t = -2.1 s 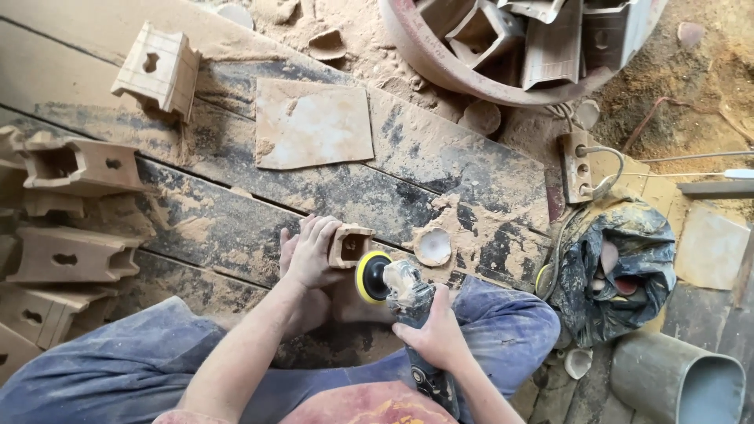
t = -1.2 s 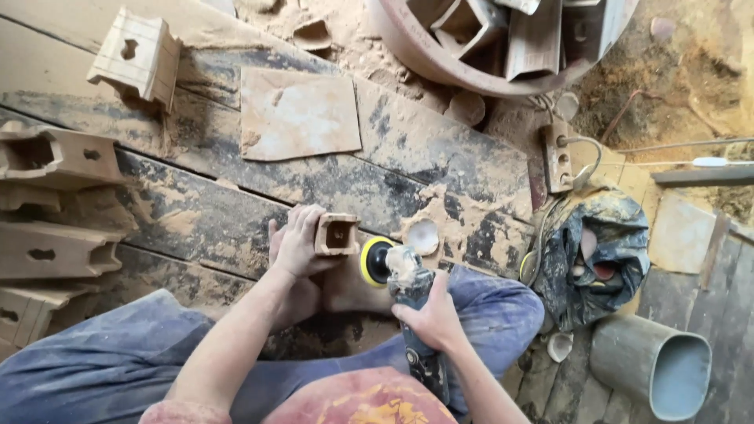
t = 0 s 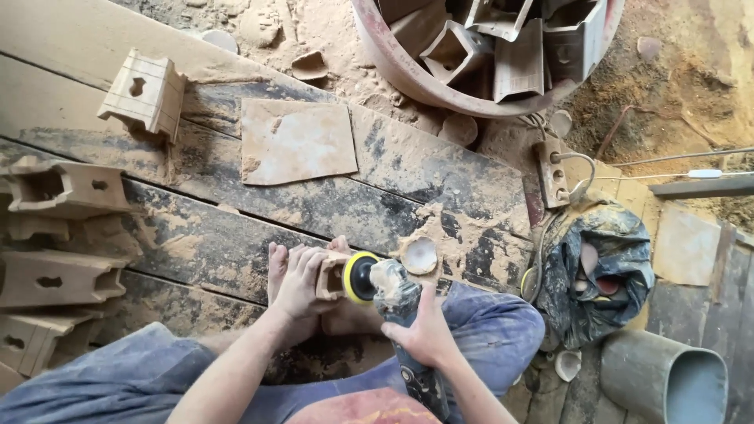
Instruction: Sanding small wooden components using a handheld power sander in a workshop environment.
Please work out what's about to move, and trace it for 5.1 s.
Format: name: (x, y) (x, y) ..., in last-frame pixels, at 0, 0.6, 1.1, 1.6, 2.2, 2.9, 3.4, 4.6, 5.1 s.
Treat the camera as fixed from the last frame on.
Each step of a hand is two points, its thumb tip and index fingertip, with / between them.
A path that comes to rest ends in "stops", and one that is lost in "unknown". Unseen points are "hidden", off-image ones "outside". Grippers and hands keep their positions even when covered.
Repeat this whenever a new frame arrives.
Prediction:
power sander with yellow disc: (397, 296) (402, 295) (399, 297) (394, 295) (443, 309) (461, 319) (462, 319) (393, 311) (410, 304)
hollow tapered wooden piece: (333, 277) (337, 278) (335, 276) (332, 274) (335, 255) (343, 296) (341, 296) (336, 263) (337, 260)
left hand: (341, 299)/(327, 257) (341, 299)/(329, 257) (342, 301)/(327, 255) (343, 296)/(325, 253) (342, 286)/(350, 251) (360, 310)/(357, 264) (350, 310)/(349, 251) (339, 281)/(324, 241) (342, 281)/(322, 239)
right hand: (385, 326)/(411, 288) (390, 321)/(419, 293) (385, 324)/(413, 292) (381, 324)/(410, 294) (424, 332)/(461, 309) (441, 342)/(478, 319) (442, 343)/(479, 317) (382, 339)/(409, 309) (395, 333)/(426, 306)

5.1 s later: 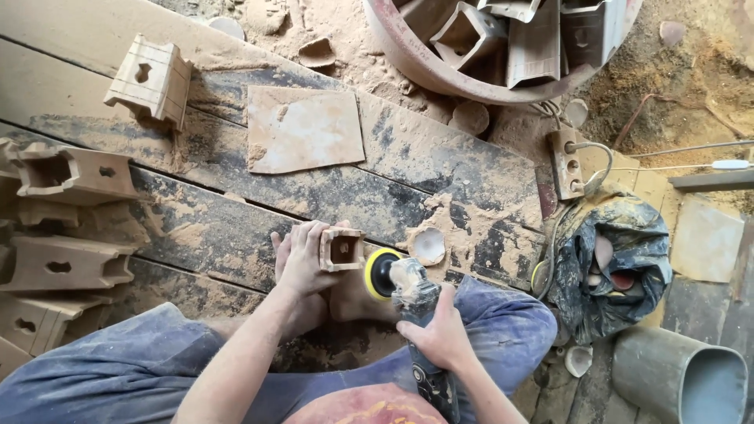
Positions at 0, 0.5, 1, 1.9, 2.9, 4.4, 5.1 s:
power sander with yellow disc: (415, 294) (404, 297) (399, 298) (433, 293) (407, 284) (458, 290) (446, 286)
hollow tapered wooden piece: (342, 250) (341, 249) (339, 249) (338, 261) (342, 269) (304, 127) (316, 133)
left hand: (347, 271)/(326, 228) (343, 272)/(328, 226) (345, 274)/(327, 225) (342, 288)/(330, 240) (345, 291)/(331, 244) (331, 145)/(309, 144) (346, 137)/(351, 92)
right hand: (400, 323)/(432, 297) (392, 327)/(422, 295) (389, 328)/(417, 301) (417, 319)/(451, 297) (393, 312)/(427, 279) (442, 313)/(473, 291) (431, 309)/(460, 284)

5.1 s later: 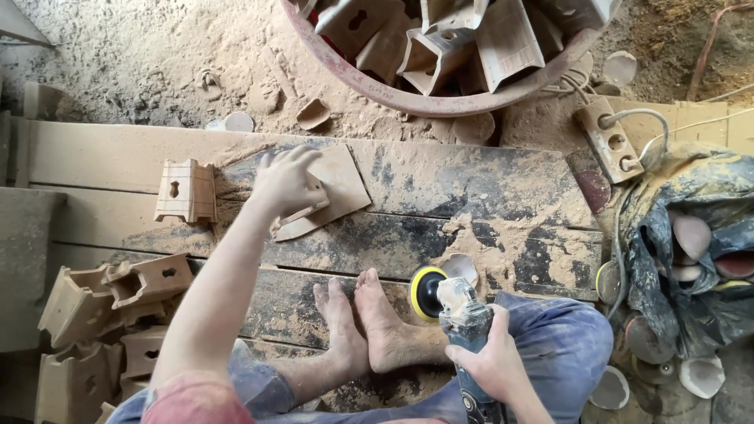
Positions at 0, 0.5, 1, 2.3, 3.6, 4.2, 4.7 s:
power sander with yellow disc: (465, 320) (461, 322) (455, 321) (416, 336) (462, 325) (454, 315) (451, 318)
hollow tapered wooden piece: (300, 200) (300, 192) (296, 190) (352, 293) (322, 247) (303, 203) (300, 200)
left hand: (327, 196)/(325, 152) (307, 214)/(289, 165) (313, 213)/(288, 156) (359, 315)/(340, 273) (323, 240)/(324, 235) (283, 172)/(314, 197) (314, 226)/(303, 172)
right hand: (449, 349)/(484, 314) (445, 353)/(481, 315) (440, 354)/(474, 315) (407, 371)/(434, 327) (447, 356)/(483, 319) (442, 343)/(472, 312) (439, 349)/(471, 315)

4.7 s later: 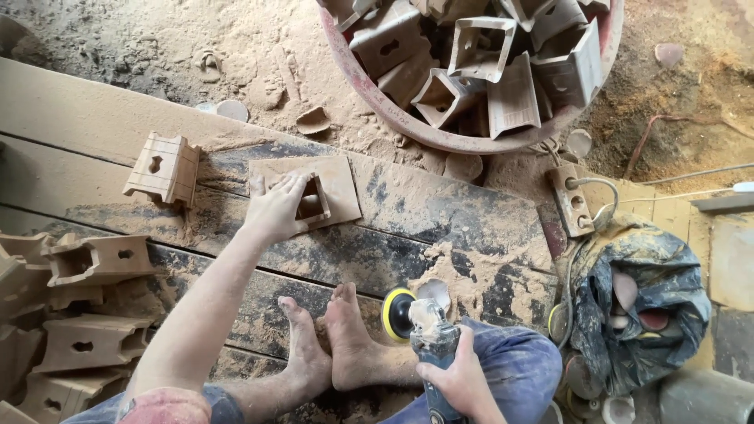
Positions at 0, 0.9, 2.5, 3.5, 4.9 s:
power sander with yellow disc: (432, 337) (428, 342) hidden (437, 358) (403, 355)
hollow tapered wooden piece: (302, 200) (301, 203) (119, 166) stops
hollow tapered wooden piece: (99, 261) (99, 261) (107, 276) (346, 305) (341, 310)
left hand: (308, 229)/(307, 173) (310, 227)/(306, 173) (121, 285)/(109, 237) (342, 332)/(336, 277) (343, 333)/(328, 281)

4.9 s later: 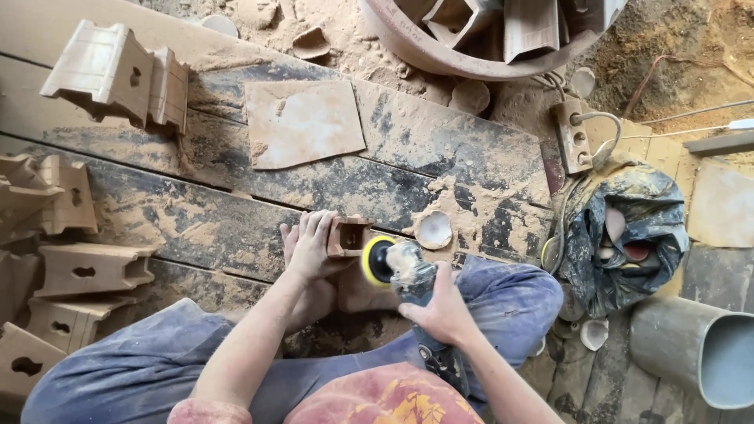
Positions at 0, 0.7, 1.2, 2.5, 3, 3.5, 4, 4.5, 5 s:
power sander with yellow disc: (412, 276) (407, 258) (409, 256) (436, 252) (472, 262) (474, 262) (453, 259) (421, 268) (408, 268)
hollow tapered wooden piece: (348, 238) (346, 243) (348, 243) (346, 238) (360, 259) (355, 266) (343, 229) stops
left hand: (349, 260)/(334, 209) (351, 272)/(337, 215) (351, 273)/(340, 217) (349, 261)/(336, 210) (356, 274)/(369, 229) (371, 274)/(362, 224) (353, 257)/(334, 203) (349, 259)/(325, 208) (348, 258)/(328, 212)
right hand: (402, 307)/(430, 272) (396, 289)/(425, 255) (398, 287)/(430, 252) (417, 277)/(450, 251) (454, 281)/(489, 264) (453, 285)/(491, 264) (439, 284)/(469, 258) (408, 295)/(437, 260) (400, 300)/(425, 265)

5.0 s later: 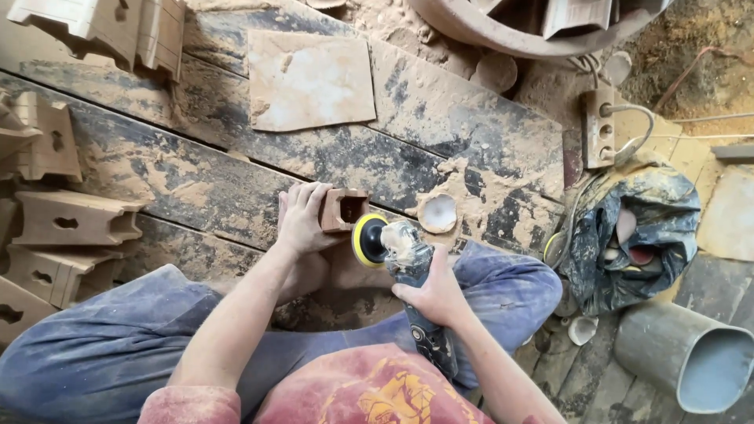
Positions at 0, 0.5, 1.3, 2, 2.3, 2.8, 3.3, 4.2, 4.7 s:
power sander with yellow disc: (408, 256) (425, 259) (416, 255) (419, 252) (416, 251) (450, 256) (443, 264) (407, 238) (413, 235)
right hand: (395, 289)/(425, 254) (407, 283)/(440, 255) (399, 280)/(432, 250) (402, 280)/(433, 252) (400, 281)/(433, 252) (432, 280)/(469, 260) (427, 287)/(463, 260) (392, 263)/(426, 235) (398, 260)/(432, 236)

